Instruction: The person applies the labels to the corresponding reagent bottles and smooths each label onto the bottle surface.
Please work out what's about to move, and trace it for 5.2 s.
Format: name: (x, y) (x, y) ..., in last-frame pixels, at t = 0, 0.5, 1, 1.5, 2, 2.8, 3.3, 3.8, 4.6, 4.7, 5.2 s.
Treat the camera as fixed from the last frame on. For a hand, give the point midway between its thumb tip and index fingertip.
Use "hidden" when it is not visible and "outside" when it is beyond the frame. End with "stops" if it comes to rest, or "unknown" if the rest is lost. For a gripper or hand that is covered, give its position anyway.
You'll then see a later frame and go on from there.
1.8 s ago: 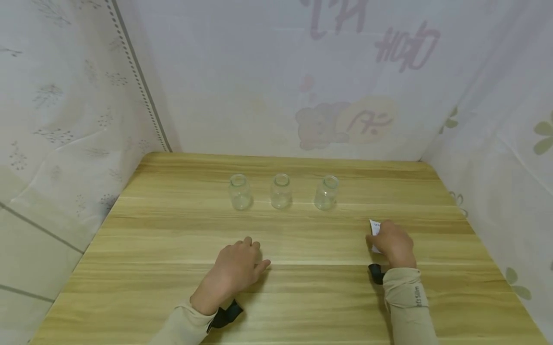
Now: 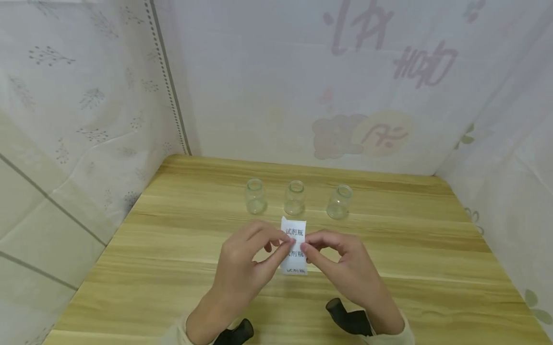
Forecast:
white label backing strip: (294, 247) (295, 253) (283, 249) (282, 280) stops
white printed label: (294, 231) (298, 235) (277, 224) (279, 227) (287, 226) (279, 225) (273, 215) (258, 194) (254, 204) stops
white printed label: (295, 253) (295, 256) (284, 252) (282, 278) stops
white printed label: (295, 269) (295, 270) (284, 267) (283, 294) stops
left hand: (283, 245) (290, 250) (264, 225) (266, 227) (283, 239) (263, 226) (258, 218) (245, 201) (242, 207) stops
right hand: (294, 248) (290, 251) (284, 250) (284, 255) (285, 232) (282, 230) (277, 213) (258, 198) (253, 208) stops

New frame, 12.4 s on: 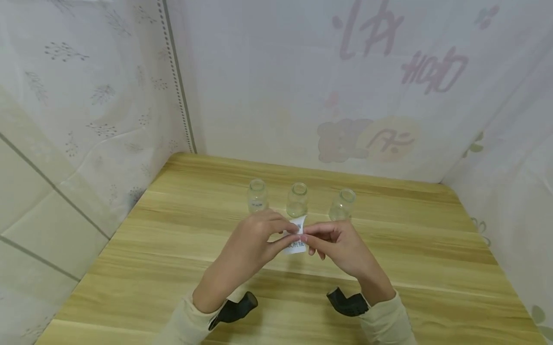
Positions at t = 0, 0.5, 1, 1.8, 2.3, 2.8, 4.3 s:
white label backing strip: (296, 237) (294, 243) (293, 280) stops
white printed label: (297, 227) (295, 228) (287, 224) (307, 223) (304, 216) (303, 213) (300, 212)
white printed label: (296, 245) (294, 248) (299, 289) stops
left hand: (292, 238) (288, 234) (278, 223) (294, 227) (292, 217) (290, 214) (287, 213)
right hand: (295, 239) (294, 242) (296, 264) (308, 225) (306, 219) (304, 214) (298, 213)

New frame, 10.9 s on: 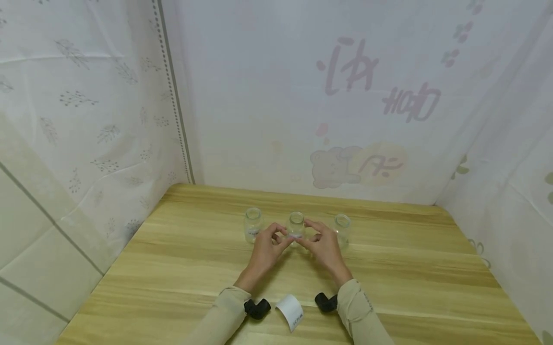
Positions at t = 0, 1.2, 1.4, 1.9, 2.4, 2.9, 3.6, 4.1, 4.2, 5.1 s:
white label backing strip: (290, 310) (290, 310) (290, 310) (290, 310) (290, 310) (295, 313) (312, 265) (327, 254) (327, 255) (304, 304)
white printed label: (296, 320) (296, 320) (296, 320) (296, 320) (296, 320) (299, 327) (310, 284) (319, 272) stops
left hand: (283, 239) (284, 240) (284, 239) (282, 239) (274, 253) (282, 300) (301, 257) (308, 267) (307, 267) (304, 270)
right hand: (294, 231) (295, 231) (294, 232) (296, 232) (297, 250) (289, 310) (311, 269) (324, 262) (324, 262) (301, 301)

